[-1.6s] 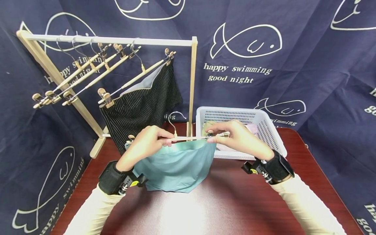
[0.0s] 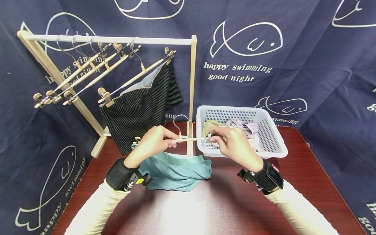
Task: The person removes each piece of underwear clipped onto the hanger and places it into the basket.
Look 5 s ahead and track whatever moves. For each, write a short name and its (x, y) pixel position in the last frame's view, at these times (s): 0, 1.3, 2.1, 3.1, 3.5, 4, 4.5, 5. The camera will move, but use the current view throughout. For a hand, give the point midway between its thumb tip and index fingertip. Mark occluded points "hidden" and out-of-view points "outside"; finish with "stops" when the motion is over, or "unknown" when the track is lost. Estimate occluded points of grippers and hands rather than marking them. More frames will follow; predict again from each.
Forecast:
teal underwear: (176, 172) (180, 176) (164, 187) (164, 187) (163, 187) (163, 187) (173, 193) (173, 193)
wooden clip hanger: (180, 139) (187, 139) (191, 141) (192, 140) (191, 140) (192, 140) (193, 139) (192, 128)
left hand: (180, 142) (193, 139) (199, 141) (199, 141) (199, 141) (199, 140) (201, 138) (198, 129)
right hand: (214, 137) (190, 143) (174, 176) (180, 177) (181, 178) (180, 177) (181, 176) (176, 170)

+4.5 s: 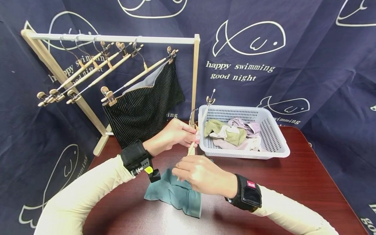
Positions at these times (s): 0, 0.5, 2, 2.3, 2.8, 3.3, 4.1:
teal underwear: (175, 193) (175, 193) (177, 188) (177, 187) (177, 184) (183, 169) (212, 127)
wooden clip hanger: (195, 138) (194, 127) (134, 117) (134, 119) (136, 119) (137, 119) (134, 120)
left hand: (203, 137) (201, 128) (143, 122) (144, 125) (145, 126) (146, 127) (142, 127)
right hand: (183, 175) (178, 169) (184, 186) (185, 183) (190, 176) (189, 159) (225, 113)

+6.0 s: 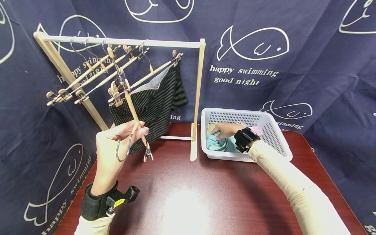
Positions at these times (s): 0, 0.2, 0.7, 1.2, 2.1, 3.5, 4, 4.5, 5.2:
wooden clip hanger: (136, 119) (135, 117) (124, 104) (102, 91) (78, 95) (122, 73) (121, 74) (114, 76) (117, 75)
left hand: (146, 127) (144, 125) (132, 112) (110, 93) (85, 91) (128, 73) (129, 75) (123, 77) (124, 74)
right hand: (218, 138) (218, 137) (210, 114) (200, 86) stops

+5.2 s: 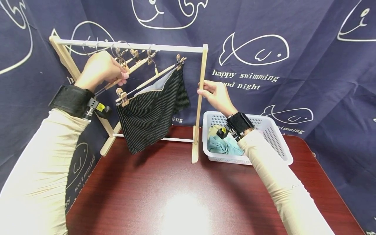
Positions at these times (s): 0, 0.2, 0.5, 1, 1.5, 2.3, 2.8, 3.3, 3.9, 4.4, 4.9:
wooden clip hanger: (157, 76) (157, 76) (157, 76) (157, 76) (157, 76) (157, 76) (157, 76) (157, 76) (157, 73) (152, 69) (148, 79)
left hand: (130, 76) (132, 74) (134, 75) (134, 76) (134, 76) (140, 57) (155, 75) (159, 79) (160, 74) (157, 70) (152, 78)

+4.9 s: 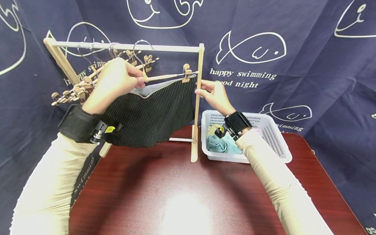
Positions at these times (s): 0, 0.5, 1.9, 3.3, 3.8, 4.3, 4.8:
black striped underwear: (150, 116) (160, 126) (182, 170) (182, 169) (184, 171) (186, 174) (170, 177)
wooden clip hanger: (145, 80) (152, 90) (177, 142) (181, 140) (185, 142) (188, 145) (190, 143)
left hand: (148, 79) (154, 90) (179, 143) (182, 142) (186, 143) (189, 146) (190, 146)
right hand: (199, 86) (201, 87) (198, 87) (220, 144) (222, 144) (227, 146) (228, 145)

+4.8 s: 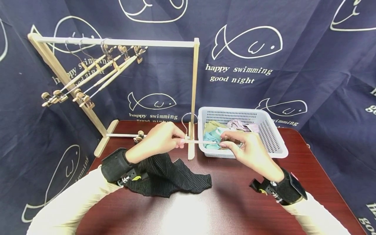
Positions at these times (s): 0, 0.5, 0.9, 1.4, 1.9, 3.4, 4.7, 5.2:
black striped underwear: (167, 176) (167, 180) (172, 185) (169, 189) (164, 192) (162, 196) (168, 205) (172, 201)
wooden clip hanger: (187, 141) (186, 145) (191, 144) (192, 138) (193, 141) (194, 142) (183, 123) (159, 112)
left hand: (187, 144) (191, 148) (197, 147) (198, 140) (201, 141) (202, 143) (187, 126) (164, 113)
right hand: (225, 142) (224, 129) (216, 116) (177, 170) (178, 182) (182, 183) (181, 177) (182, 175)

